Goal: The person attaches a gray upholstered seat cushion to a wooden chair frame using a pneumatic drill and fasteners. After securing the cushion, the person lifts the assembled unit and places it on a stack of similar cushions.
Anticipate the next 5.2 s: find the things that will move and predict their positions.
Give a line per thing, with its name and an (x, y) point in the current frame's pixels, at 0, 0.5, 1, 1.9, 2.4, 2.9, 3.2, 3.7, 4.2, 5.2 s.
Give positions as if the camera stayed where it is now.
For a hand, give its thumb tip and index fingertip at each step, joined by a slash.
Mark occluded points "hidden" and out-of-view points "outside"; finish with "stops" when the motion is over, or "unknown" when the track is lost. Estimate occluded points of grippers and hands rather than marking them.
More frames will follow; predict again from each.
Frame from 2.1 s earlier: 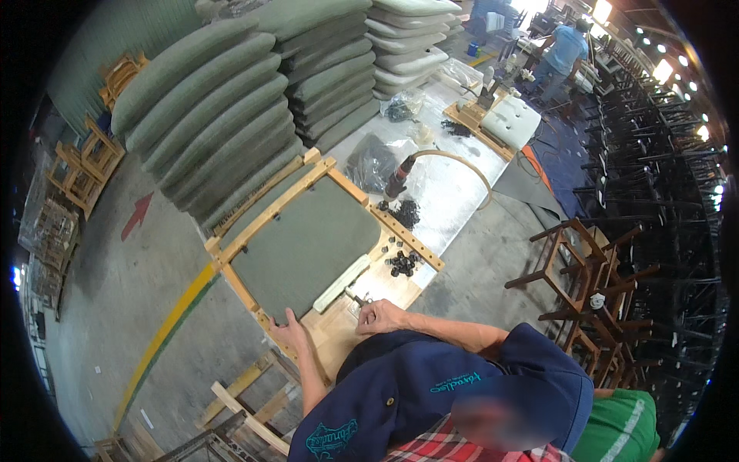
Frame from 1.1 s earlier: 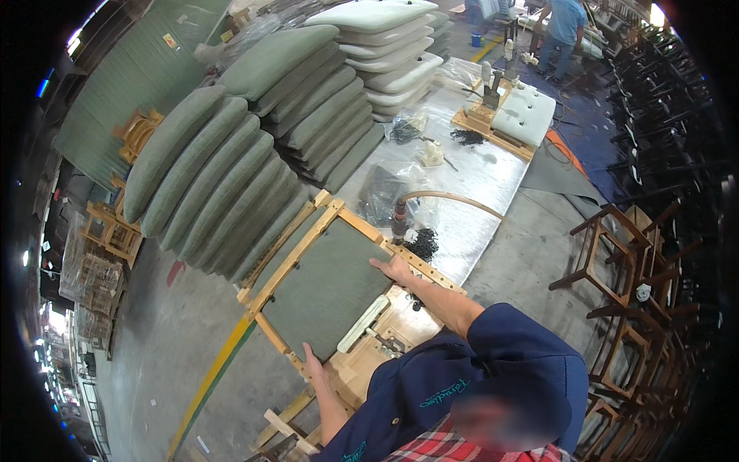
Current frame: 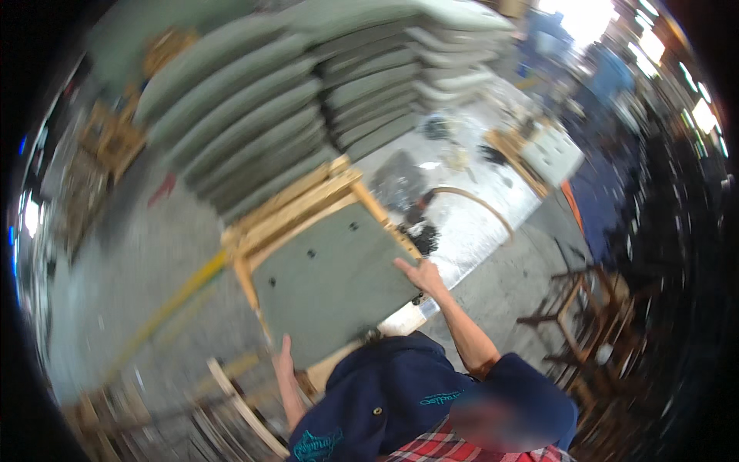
gray upholstered seat cushion: (331, 283) (326, 284) (326, 285) (345, 276) stops
left hand: (287, 334)/(285, 334) (306, 309)/(279, 305) (316, 280)/(286, 272) (307, 281)/(280, 272) unknown
right hand: (395, 263)/(416, 265) (361, 269)/(364, 242) (345, 272)/(356, 240) (332, 256)/(353, 227) (331, 256)/(352, 228) (330, 261)/(346, 233) (344, 277)/(359, 248) (410, 400)/(426, 388) outside/(430, 450) (441, 443)/(450, 438)

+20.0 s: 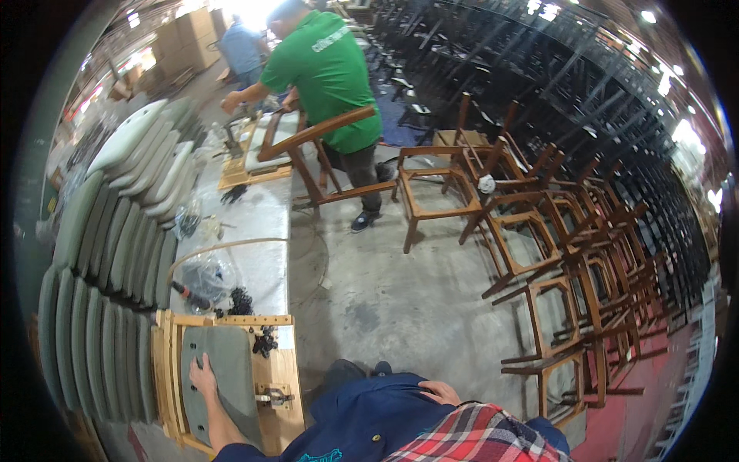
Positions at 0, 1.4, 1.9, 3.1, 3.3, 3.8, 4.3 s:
gray upholstered seat cushion: (219, 379) (219, 379) (228, 396) (224, 390) (221, 396) (231, 389) (237, 386)
left hand: (205, 356)/(194, 359) (225, 363)/(210, 364) (240, 412)/(234, 429) (245, 433)/(236, 441) (244, 437)/(235, 447) (237, 438)/(246, 456) (235, 439)/(255, 446)
right hand: (427, 401)/(417, 392) (369, 343)/(341, 337) (259, 358)/(224, 357) (266, 365)/(225, 360) (260, 374)/(222, 363) (231, 336)/(234, 317) (230, 317)/(245, 312)

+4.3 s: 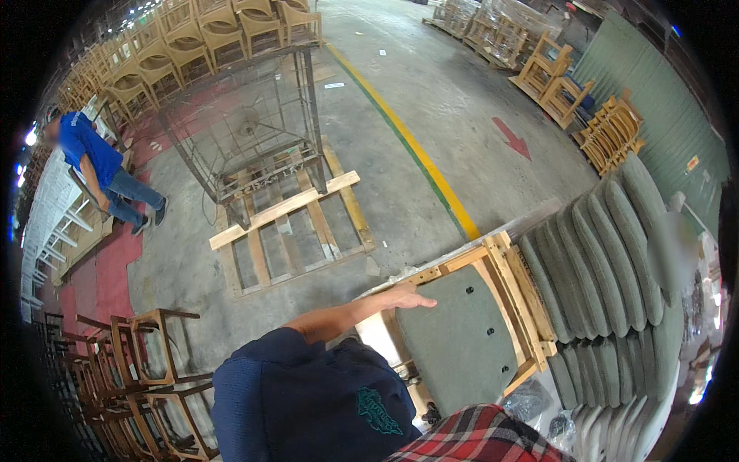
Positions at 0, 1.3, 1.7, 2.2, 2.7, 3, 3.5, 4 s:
left hand: (435, 306)/(415, 293) (457, 325)/(462, 294) stops
right hand: (480, 412)/(468, 415) (473, 351)/(493, 358) stops

